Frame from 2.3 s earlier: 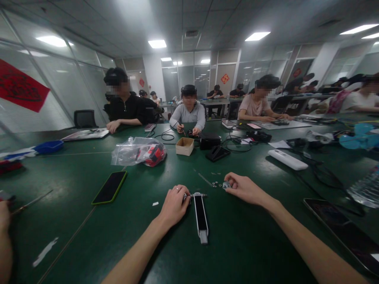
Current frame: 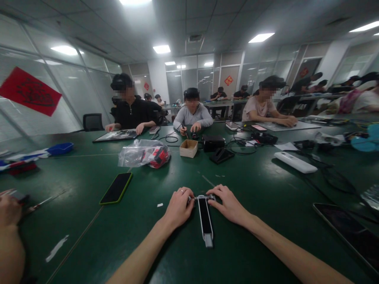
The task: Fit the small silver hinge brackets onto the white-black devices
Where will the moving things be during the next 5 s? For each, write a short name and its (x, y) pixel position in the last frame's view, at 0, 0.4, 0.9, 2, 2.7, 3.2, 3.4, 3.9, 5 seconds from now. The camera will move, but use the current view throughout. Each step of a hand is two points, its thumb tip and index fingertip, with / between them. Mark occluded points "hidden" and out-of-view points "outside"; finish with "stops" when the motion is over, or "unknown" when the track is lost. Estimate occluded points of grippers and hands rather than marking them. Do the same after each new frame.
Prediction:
right hand: (209, 200)/(206, 195) (208, 200)/(206, 196) (207, 200)/(207, 196) (225, 187)/(221, 181) (222, 188)/(218, 188) (221, 189)/(218, 190) (222, 189)/(217, 189) (216, 196)/(212, 199) (213, 200)/(210, 199)

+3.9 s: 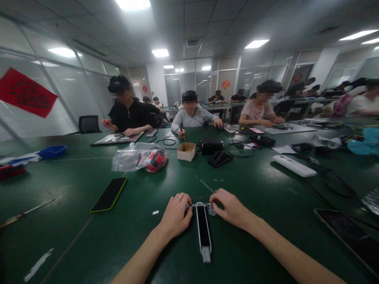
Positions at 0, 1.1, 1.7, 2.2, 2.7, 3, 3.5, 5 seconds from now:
silver hinge bracket: (188, 207) (188, 207) (188, 207) (188, 208) (188, 207) (186, 207) (194, 213) (190, 211)
left hand: (189, 207)/(192, 207) (189, 207)/(192, 207) (189, 207)/(192, 207) (189, 207)/(192, 207) (188, 206)/(191, 205) (187, 206)/(190, 203) (204, 214)/(200, 209) (188, 207)/(188, 206)
right hand: (214, 203)/(210, 206) (211, 207)/(208, 206) (211, 207)/(208, 206) (209, 207)/(207, 205) (223, 194)/(222, 193) (222, 193)/(223, 197) (201, 206)/(202, 211) (211, 204)/(210, 206)

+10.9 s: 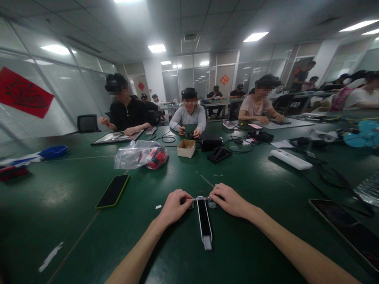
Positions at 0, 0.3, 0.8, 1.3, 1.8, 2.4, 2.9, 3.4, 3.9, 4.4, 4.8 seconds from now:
left hand: (192, 199)/(194, 202) (192, 200)/(193, 202) (192, 200)/(193, 202) (192, 200)/(193, 202) (192, 200)/(194, 202) (191, 200)/(193, 201) (191, 198)/(193, 200) (190, 199)/(193, 200) (193, 198)/(195, 193) (200, 203)/(201, 202) (188, 197)/(188, 195)
right hand: (211, 196)/(209, 200) (215, 198)/(210, 200) (217, 196)/(211, 198) (217, 197)/(211, 199) (218, 198)/(211, 200) (219, 186)/(215, 184) (217, 186)/(218, 187) (210, 193)/(210, 194) (207, 196)/(206, 197) (204, 202)/(201, 204) (213, 192)/(211, 194)

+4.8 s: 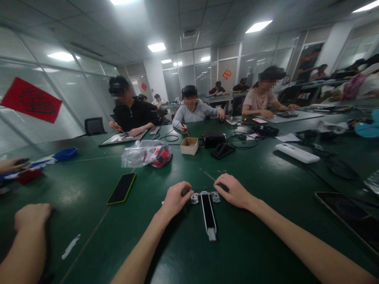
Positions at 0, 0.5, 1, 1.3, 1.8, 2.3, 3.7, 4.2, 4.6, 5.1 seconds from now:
right hand: (216, 186)/(215, 188) (214, 194)/(214, 194) stops

